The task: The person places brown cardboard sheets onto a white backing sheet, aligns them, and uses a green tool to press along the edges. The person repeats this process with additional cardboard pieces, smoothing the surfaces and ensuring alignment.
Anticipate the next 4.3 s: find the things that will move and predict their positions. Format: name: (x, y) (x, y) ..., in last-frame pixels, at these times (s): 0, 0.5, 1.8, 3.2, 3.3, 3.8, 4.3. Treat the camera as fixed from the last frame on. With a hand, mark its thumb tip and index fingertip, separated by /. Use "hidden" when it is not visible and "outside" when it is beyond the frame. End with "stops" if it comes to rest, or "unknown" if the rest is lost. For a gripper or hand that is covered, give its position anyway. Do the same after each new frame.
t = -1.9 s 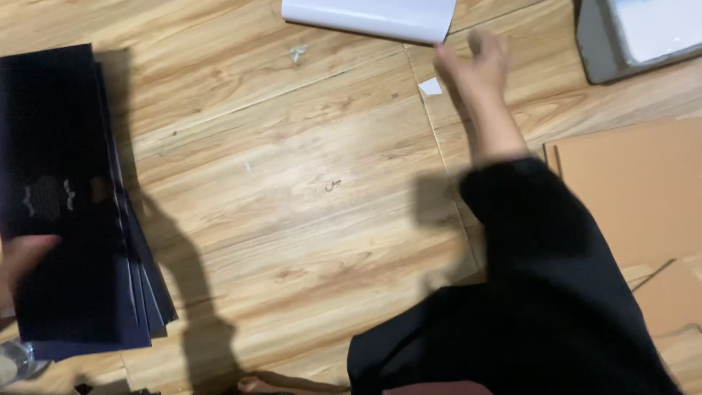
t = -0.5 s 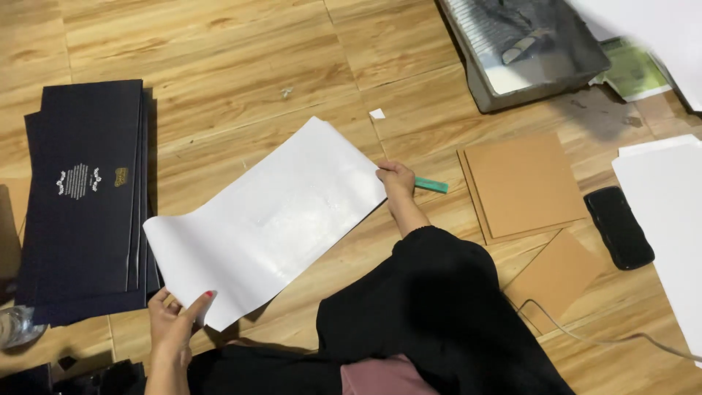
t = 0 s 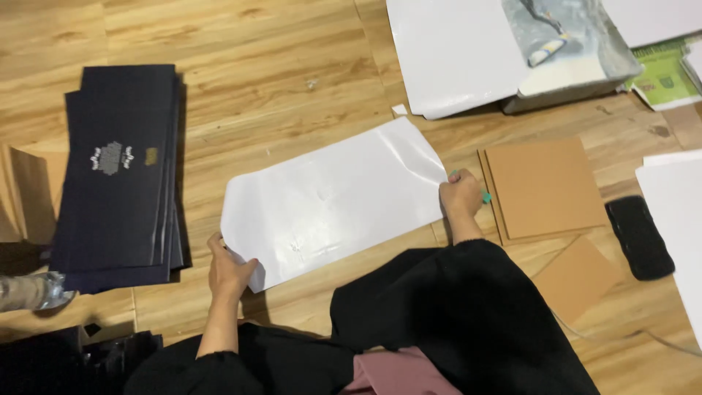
glossy white backing sheet: (332, 204) (328, 202) (315, 210) (325, 212) (322, 217) (324, 215) (325, 210)
left hand: (254, 260)/(220, 233) (220, 223)/(189, 190) (218, 225)/(203, 213) (243, 278)/(234, 291) (230, 277)/(230, 288) (247, 288)/(211, 267) (246, 257)/(226, 255)
right hand: (451, 187)/(449, 181) (448, 188)/(447, 180) (432, 192)/(437, 187) (427, 201)/(436, 189) (429, 202)/(436, 189) (445, 191)/(451, 186) (499, 210)/(518, 190)

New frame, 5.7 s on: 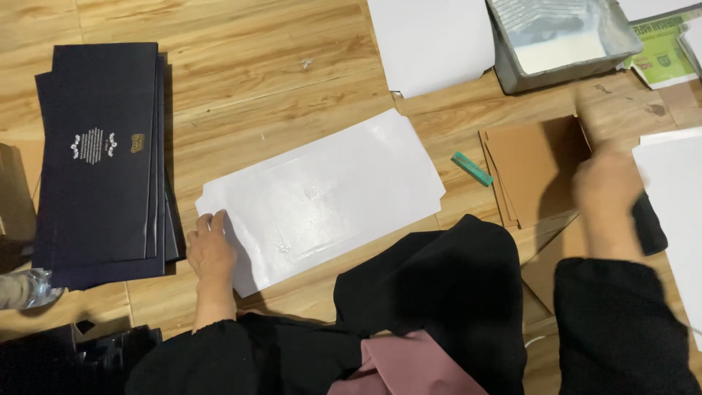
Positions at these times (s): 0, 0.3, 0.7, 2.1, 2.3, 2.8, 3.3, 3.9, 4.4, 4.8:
large square brown cardboard sheet: (588, 126) (559, 97) (325, 184) (319, 195) stops
left hand: (222, 249)/(221, 214) (248, 247)/(219, 216) (256, 228)/(260, 223) (278, 239)/(273, 223) stops
right hand: (596, 165)/(604, 160) (613, 130)/(614, 111) (384, 182)/(374, 167) (370, 198)/(372, 173) stops

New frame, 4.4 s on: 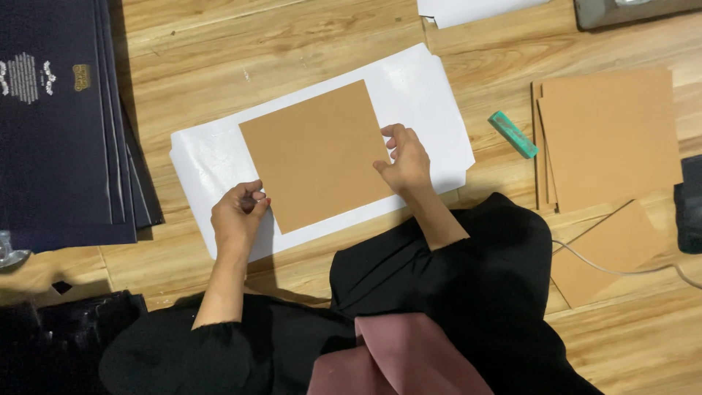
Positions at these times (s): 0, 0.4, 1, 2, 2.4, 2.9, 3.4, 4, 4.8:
left hand: (265, 203)/(259, 185) (265, 203)/(260, 186) (266, 204)/(260, 188) (267, 203)/(260, 188) (267, 203)/(261, 189) (267, 203)/(260, 188) (265, 202)/(259, 188) (267, 200)/(262, 187) (246, 204)/(238, 189)
right hand: (377, 167)/(384, 135) (377, 167)/(384, 135) (378, 168)/(384, 137) (377, 168)/(383, 138) (376, 168)/(383, 139) (377, 168)/(383, 137) (377, 168)/(382, 136) (378, 166)/(384, 135) (409, 147)/(406, 128)

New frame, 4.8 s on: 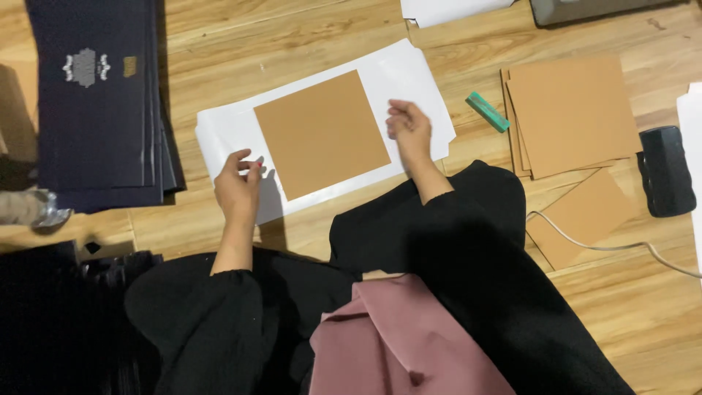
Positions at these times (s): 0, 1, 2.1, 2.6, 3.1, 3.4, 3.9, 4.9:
glossy white backing sheet: (327, 133) (325, 138) (280, 134) (282, 151) (287, 146) (286, 150) stops
large square brown cardboard sheet: (322, 135) (322, 135) (281, 130) (284, 147) stops
left hand: (256, 167)/(250, 154) (223, 192)/(220, 204) (170, 183)/(149, 166) (166, 210)/(140, 197) (255, 168)/(236, 136) (317, 168)/(311, 125) (313, 169)/(319, 132) (316, 159)/(320, 137)
right hand: (396, 120)/(392, 104) (440, 109)/(456, 106) (401, 127)/(412, 105) (414, 135)/(417, 111) (403, 123)/(414, 110) (399, 121)/(413, 112) (391, 110)/(403, 96) (488, 91)/(507, 67)

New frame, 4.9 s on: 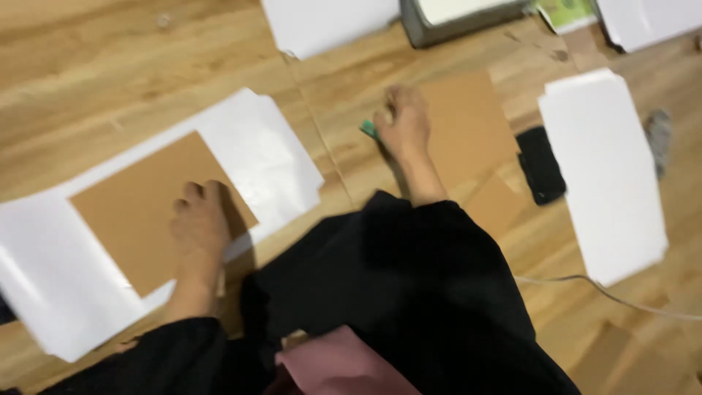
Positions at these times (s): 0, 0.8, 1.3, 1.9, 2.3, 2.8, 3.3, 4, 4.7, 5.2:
small rectangular brown cardboard piece: (489, 207) (489, 207) (486, 220) (553, 177) (279, 133) (256, 151) (259, 153) (253, 154) stops
left hand: (210, 215)/(209, 188) (219, 225)/(215, 200) (183, 272)/(159, 246) (182, 270)/(168, 247) (216, 216)/(200, 193) (243, 181)/(214, 148) stops
right hand: (377, 116)/(389, 91) (484, 185)/(522, 182) (459, 216)/(500, 218) (564, 207)/(567, 185) (321, 132)/(317, 119) (294, 149)/(286, 133) (291, 150)/(285, 136) (285, 148)/(284, 141) stops

